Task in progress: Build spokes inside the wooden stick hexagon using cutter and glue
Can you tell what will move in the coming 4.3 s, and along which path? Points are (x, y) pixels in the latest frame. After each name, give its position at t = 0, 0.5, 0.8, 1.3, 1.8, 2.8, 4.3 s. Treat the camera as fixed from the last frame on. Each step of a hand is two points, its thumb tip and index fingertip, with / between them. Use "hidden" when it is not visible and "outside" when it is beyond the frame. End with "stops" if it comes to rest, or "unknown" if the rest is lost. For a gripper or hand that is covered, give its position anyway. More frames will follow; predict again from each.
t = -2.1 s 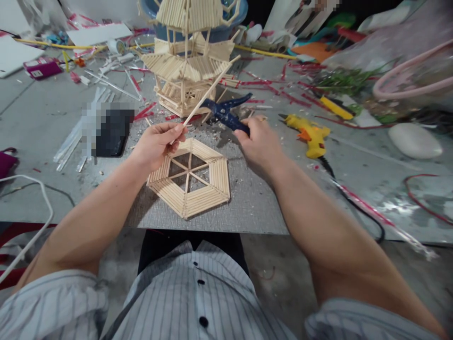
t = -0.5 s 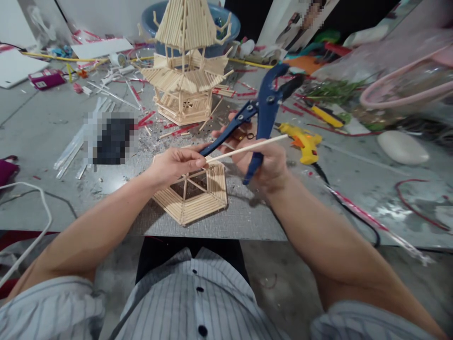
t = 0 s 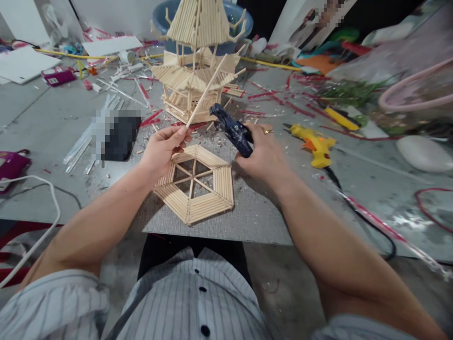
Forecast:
blue cutter: (232, 130) (220, 144) (216, 147) (215, 147) stops
long wooden stick: (206, 92) (227, 112) (230, 116) (230, 116) (231, 116) (231, 114) (228, 111)
left hand: (192, 128)/(188, 137) (201, 138)/(197, 147) (199, 143)/(196, 152) (201, 142)/(194, 154) (202, 141)/(194, 155) (198, 143)/(194, 155) (195, 145)/(196, 151)
right hand: (238, 156)/(239, 127) (228, 164)/(224, 138) (225, 168)/(220, 141) (226, 169)/(220, 144) (223, 168)/(219, 144) (227, 167)/(223, 150) (227, 164)/(225, 147)

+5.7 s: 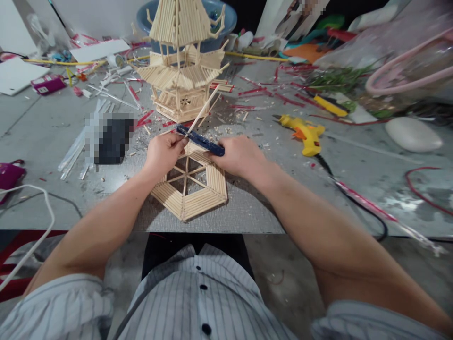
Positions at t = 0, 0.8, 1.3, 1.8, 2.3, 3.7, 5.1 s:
blue cutter: (201, 141) (218, 132) (217, 132) (218, 128) (272, 101) (212, 140) (207, 143)
short wooden stick piece: hidden (183, 139) (183, 136) (185, 136) (199, 157) (191, 139) (186, 145)
left hand: (186, 140)/(184, 152) (184, 142)/(182, 154) (185, 139)/(186, 151) (186, 138)/(186, 148) (197, 160)/(206, 152) (191, 143)/(188, 147) (195, 146)/(191, 151)
right hand: (206, 154)/(215, 153) (216, 145)/(229, 146) (217, 146)/(229, 144) (224, 142)/(225, 134) (254, 104)/(233, 115) (221, 154)/(212, 128) (219, 156)/(212, 139)

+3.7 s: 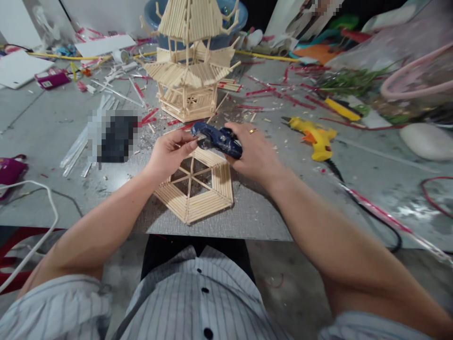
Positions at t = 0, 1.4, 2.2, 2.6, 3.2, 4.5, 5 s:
blue cutter: (218, 140) (214, 144) (213, 144) (213, 144) (212, 144) (212, 144) (232, 128)
short wooden stick piece: (197, 139) (193, 144) (192, 145) (192, 145) (192, 144) (195, 142) (188, 137)
right hand: (228, 155)/(219, 128) (225, 157)/(219, 139) (225, 158)/(218, 139) (225, 159)/(218, 140) (225, 159)/(218, 141) (225, 157)/(223, 145) (220, 149)/(225, 144)

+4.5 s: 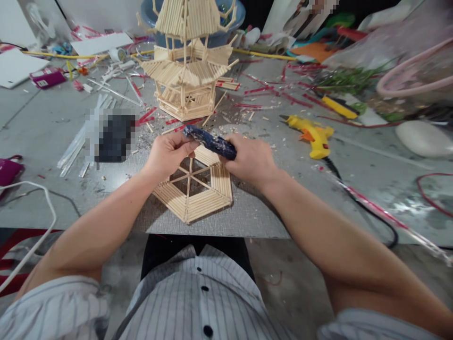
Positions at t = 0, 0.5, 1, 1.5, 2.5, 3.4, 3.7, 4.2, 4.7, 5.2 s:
blue cutter: (211, 143) (231, 127) (231, 137) (232, 135) (231, 129) (227, 133) (226, 133) (228, 131) (222, 135) (216, 141)
short wooden stick piece: (194, 141) (187, 136) (210, 158) (209, 156) (203, 190) (199, 193) (200, 193) (202, 189) (198, 141) (198, 143)
left hand: (198, 143)/(192, 151) (195, 137)/(187, 139) (208, 160)/(203, 156) (204, 160)/(203, 161) (200, 194)/(193, 199) (197, 196)/(191, 200) (198, 196)/(191, 200) (199, 190)/(193, 195) (194, 146)/(196, 148) (195, 145)/(194, 150)
right hand: (224, 156)/(222, 143) (219, 148)/(224, 142) (218, 157)/(216, 148) (220, 158)/(216, 151) (225, 152)/(225, 143) (225, 154)/(220, 141) (225, 155)/(221, 140) (229, 151)/(223, 132) (234, 153)/(224, 125) (227, 153)/(218, 134)

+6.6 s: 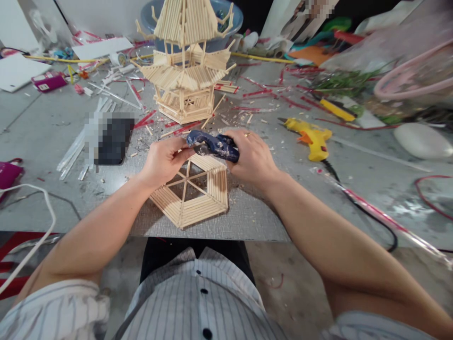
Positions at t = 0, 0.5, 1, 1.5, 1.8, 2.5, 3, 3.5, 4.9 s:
blue cutter: (213, 145) (213, 146) (214, 146) (214, 147) (224, 138) (215, 150) (215, 153) stops
left hand: (194, 148)/(185, 159) (192, 150)/(188, 157) (193, 148)/(193, 153) (193, 150)/(195, 153) (193, 153)/(195, 157) (196, 153)/(193, 162) (194, 156)/(190, 166) stops
right hand: (228, 158)/(218, 140) (226, 159)/(222, 144) (227, 159)/(226, 151) (226, 161)/(224, 150) (230, 155)/(226, 135) (226, 162)/(217, 141) (226, 164)/(217, 146) stops

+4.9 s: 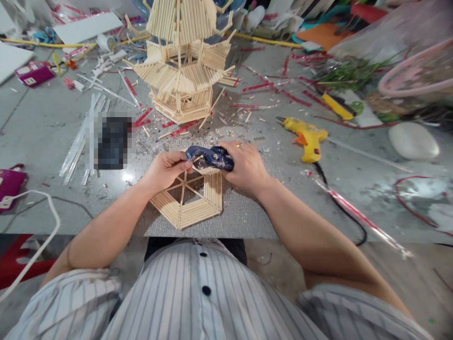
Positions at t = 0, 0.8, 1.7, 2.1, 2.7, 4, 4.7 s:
blue cutter: (210, 157) (211, 158) (210, 157) (209, 156) (224, 140) (220, 144) (219, 150)
short wooden stick piece: (193, 161) (193, 162) (193, 163) (193, 163) (200, 191) (198, 198) (198, 167)
left hand: (194, 164)/(190, 173) (195, 164)/(190, 173) (196, 165)/(188, 176) (196, 163)/(190, 172) (197, 192)/(194, 196) (195, 199)/(193, 204) (196, 167)/(194, 171)
right hand: (222, 167)/(214, 150) (223, 168)/(213, 151) (224, 169)/(217, 157) (224, 166)/(223, 158) (225, 153)/(232, 139) (223, 156)/(228, 140) (226, 162)/(221, 141)

